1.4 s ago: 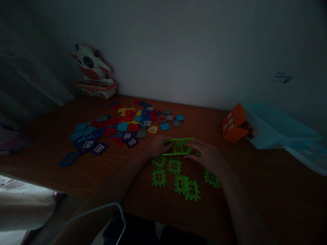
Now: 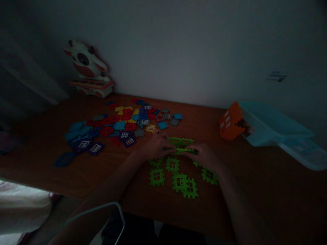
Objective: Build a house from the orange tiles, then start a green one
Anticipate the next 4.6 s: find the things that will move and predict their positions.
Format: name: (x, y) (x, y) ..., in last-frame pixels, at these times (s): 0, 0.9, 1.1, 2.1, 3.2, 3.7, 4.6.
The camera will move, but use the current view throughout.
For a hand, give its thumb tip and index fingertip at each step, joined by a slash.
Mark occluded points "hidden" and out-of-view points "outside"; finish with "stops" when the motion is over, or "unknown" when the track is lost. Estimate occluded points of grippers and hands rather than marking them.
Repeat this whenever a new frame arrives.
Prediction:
green tile house assembly: (179, 146) (177, 147) (177, 146) (175, 148) (176, 145) (169, 142) (167, 141)
green window tile: (197, 163) (197, 163) (197, 163) (197, 163) (204, 156) (200, 152) (197, 153)
left hand: (176, 152)/(176, 151) (168, 139)/(168, 138) (169, 142)/(169, 142) (172, 144)/(166, 145) (185, 156)/(188, 147) (174, 150)/(174, 147) (173, 149)/(171, 145)
right hand: (182, 153)/(181, 152) (192, 144)/(192, 142) (188, 145)/(191, 149) (184, 146)/(185, 142) (197, 145)/(193, 143) (199, 149)/(193, 142) (195, 159)/(194, 151)

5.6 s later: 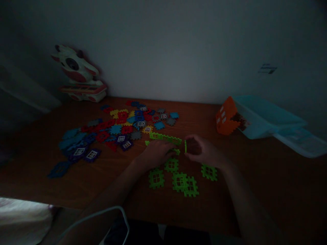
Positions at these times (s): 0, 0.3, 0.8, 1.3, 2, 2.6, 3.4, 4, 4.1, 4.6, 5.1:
left hand: (175, 153)/(174, 151) (174, 153)/(174, 151) (172, 153)/(176, 152) (174, 153)/(176, 153) (174, 154)/(176, 154) (174, 153)/(177, 154) (173, 153)/(176, 154) (174, 153)/(176, 152) (174, 153)/(176, 153) (174, 149)/(174, 149) (177, 147)/(177, 147)
right hand: (186, 155)/(184, 141) (183, 157)/(181, 144) (181, 156)/(179, 143) (181, 156)/(180, 144) (180, 156)/(180, 144) (180, 156)/(179, 143) (179, 155)/(178, 142) (179, 153)/(180, 142) (179, 153)/(180, 142) (179, 148)/(178, 136) (184, 139)/(177, 132)

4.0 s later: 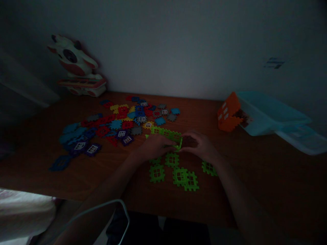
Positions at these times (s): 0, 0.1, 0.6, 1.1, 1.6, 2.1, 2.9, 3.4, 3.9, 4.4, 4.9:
green tile house assembly: (165, 136) (165, 136) (170, 139) (170, 141) (169, 140) (169, 133) (170, 134) (171, 134) (178, 137) (182, 139) (186, 141)
green window tile: (180, 143) (181, 143) (180, 141) (181, 141) (180, 143) (175, 145) (172, 146) (170, 148) (168, 148) (169, 146) (170, 145)
left hand: (174, 149)/(177, 148) (174, 149)/(177, 148) (176, 144)/(175, 144) (178, 142)/(178, 142) (175, 148)/(176, 146) (162, 146)/(170, 146) (168, 148)/(171, 147) (169, 150)/(170, 150) (162, 146)/(171, 144) (170, 153)/(174, 140) (168, 149)/(175, 139)
right hand: (180, 149)/(181, 138) (180, 149)/(181, 137) (180, 143)/(179, 131) (185, 135)/(178, 128) (186, 136)/(179, 128) (186, 144)/(176, 138) (180, 145)/(171, 141) (177, 146)/(171, 145) (174, 150)/(172, 146) stops

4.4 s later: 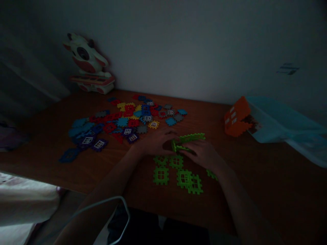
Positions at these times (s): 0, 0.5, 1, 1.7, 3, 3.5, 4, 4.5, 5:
green window tile: (174, 146) (176, 146) (176, 147) (176, 146) (177, 142) (177, 142) (176, 141) (169, 137) (170, 137)
left hand: (175, 154)/(180, 141) (173, 149)/(181, 140) (174, 150)/(183, 140) (176, 147)/(178, 139) (179, 152)/(180, 137) (179, 153)/(180, 139) (179, 151)/(179, 140) (171, 146)/(172, 135) (172, 146)/(174, 133)
right hand: (181, 152)/(180, 148) (181, 151)/(180, 148) (181, 151)/(179, 149) (182, 152)/(180, 150) (182, 149)/(181, 148) (181, 149)/(181, 147) (182, 150)/(182, 145) (193, 144)/(192, 141) (191, 145)/(189, 143)

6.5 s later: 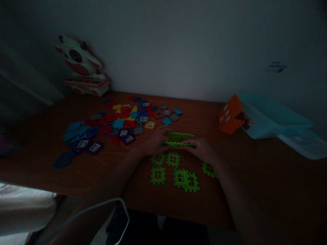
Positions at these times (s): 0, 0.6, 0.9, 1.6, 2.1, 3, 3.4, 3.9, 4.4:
green tile house assembly: (179, 140) (179, 140) (179, 139) (176, 138) (172, 135) (172, 135) (172, 135) stops
green window tile: (209, 170) (209, 170) (209, 170) (209, 170) (209, 170) (202, 159) (198, 147) (196, 145) (196, 141)
left hand: (173, 149)/(172, 145) (171, 149)/(171, 145) (172, 148)/(170, 145) (170, 146)/(168, 142) (166, 143)/(163, 138) (170, 139)/(165, 136) (169, 141)/(166, 137) (169, 138)/(170, 133) (179, 148)/(185, 140)
right hand: (181, 147)/(178, 145) (180, 148)/(182, 147) (179, 147)/(183, 146) (179, 146)/(179, 141) (186, 147)/(190, 141) (200, 163)/(199, 153) (195, 151)/(194, 142) (192, 149)/(196, 141) (193, 146)/(194, 136)

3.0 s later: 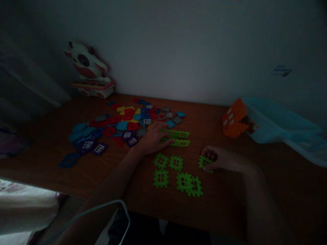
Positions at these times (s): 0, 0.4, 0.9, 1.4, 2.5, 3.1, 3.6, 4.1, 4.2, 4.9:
green tile house assembly: (175, 138) (175, 138) (175, 138) (173, 137) (172, 139) (173, 137) (177, 136) (177, 133) stops
green window tile: (206, 163) (201, 150) (199, 148) (199, 144) (195, 143) (190, 142) (192, 142) (190, 140) (188, 141) (182, 146)
left hand: (173, 141)/(168, 139) (172, 144)/(169, 139) (172, 140)/(173, 136) (182, 151)/(188, 143) (186, 163)/(184, 149) (186, 162)/(184, 147) (186, 161)/(188, 143) (182, 153)/(182, 142) (181, 151)/(181, 141) (174, 151)/(182, 140)
right hand: (204, 167)/(202, 157) (198, 154)/(197, 145) (195, 152)/(200, 144) (196, 149)/(197, 139) (194, 142)/(193, 141) (189, 144)/(187, 144) (191, 143)/(188, 142) (190, 141)/(189, 140) (189, 142)/(188, 137) (182, 147)/(181, 144)

